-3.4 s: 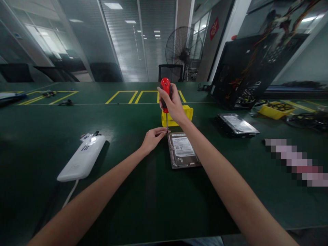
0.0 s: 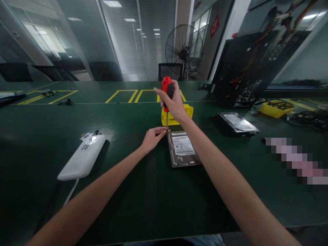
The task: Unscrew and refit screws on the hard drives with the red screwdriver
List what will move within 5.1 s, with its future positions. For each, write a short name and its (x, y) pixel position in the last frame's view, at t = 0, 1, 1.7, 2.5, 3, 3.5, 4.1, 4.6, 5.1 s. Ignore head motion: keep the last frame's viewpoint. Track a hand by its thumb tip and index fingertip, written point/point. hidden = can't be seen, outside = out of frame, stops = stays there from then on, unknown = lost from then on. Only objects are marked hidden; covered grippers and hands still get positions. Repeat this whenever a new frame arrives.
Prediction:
left hand: (167, 132)/(168, 128) (166, 132)/(168, 128) (167, 132)/(168, 128) (167, 132)/(167, 128) (173, 131)/(168, 127) (171, 131)/(168, 127) (171, 132)/(168, 128) (170, 132)/(169, 128) (162, 122)/(168, 125)
right hand: (160, 88)/(163, 83) (164, 86)/(163, 84) (159, 89)/(160, 85) (160, 87)/(162, 82) (161, 87)/(167, 81) (159, 87)/(165, 82) (166, 82)/(166, 78) (165, 83)/(165, 80) (164, 85)/(168, 80)

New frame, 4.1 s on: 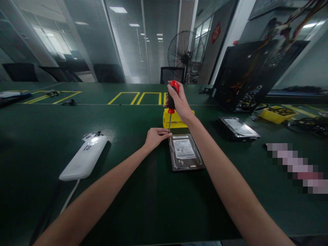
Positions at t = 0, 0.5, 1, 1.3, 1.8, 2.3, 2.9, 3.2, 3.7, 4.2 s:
red and black screwdriver: (172, 102) (171, 102) (173, 103) (171, 103) (173, 103) (173, 104) (202, 90) (210, 90) (223, 94) (222, 93)
small metal screw: hidden hidden (169, 133) (169, 133) (169, 133) (169, 134) (162, 148) (165, 147) hidden hidden
left hand: (172, 135)/(169, 131) (171, 135)/(170, 131) (164, 125)/(169, 128) (164, 124)/(169, 128) (165, 126)/(168, 128) (164, 124)/(168, 126) (157, 147)/(160, 143) (160, 150)/(166, 150) (178, 121)/(176, 122) (177, 120)/(174, 121)
right hand: (169, 87)/(169, 82) (169, 88)/(168, 85) (167, 90)/(171, 84) (174, 85)/(166, 84) (173, 85)/(169, 83) (167, 88)/(170, 84) (206, 65)/(209, 68) (216, 63)/(219, 66) (227, 69)/(230, 70) (223, 70)/(227, 72)

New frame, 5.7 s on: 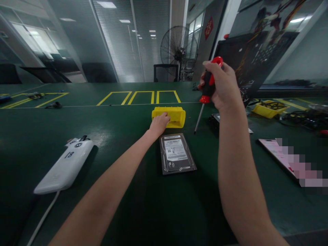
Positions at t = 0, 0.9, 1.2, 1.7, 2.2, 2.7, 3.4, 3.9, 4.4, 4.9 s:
red and black screwdriver: (208, 91) (194, 95) (194, 95) (196, 95) (192, 95) (166, 101) (163, 101) (162, 102) stops
left hand: (170, 120)/(169, 121) (159, 135)/(161, 135) (159, 136)/(161, 135) (161, 136)/(162, 134) (160, 136)/(162, 134) (159, 136)/(161, 135) (159, 137)/(161, 135) (158, 136)/(161, 135) (158, 136)/(161, 135) (156, 131)/(160, 135)
right hand: (205, 64)/(208, 67) (184, 69)/(188, 73) (184, 70)/(188, 72) (188, 70)/(191, 72) (184, 69)/(186, 72) (156, 81)/(160, 82) (158, 80)/(159, 80) (153, 82)/(156, 81) (152, 85)/(156, 82) (152, 85)/(155, 82)

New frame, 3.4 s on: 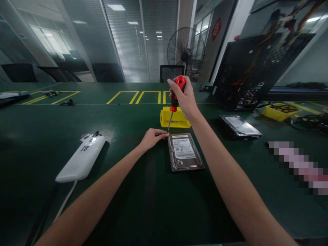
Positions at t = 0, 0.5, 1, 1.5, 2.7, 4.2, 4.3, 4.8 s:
left hand: (168, 135)/(169, 133) (166, 134)/(168, 133) (166, 134)/(169, 133) (165, 130)/(168, 134) (164, 125)/(160, 118) (171, 133)/(170, 134) stops
right hand: (172, 81)/(172, 81) (168, 82)/(169, 81) (166, 85)/(168, 83) (166, 85)/(168, 82) (164, 85)/(164, 81) (161, 87)/(165, 81) stops

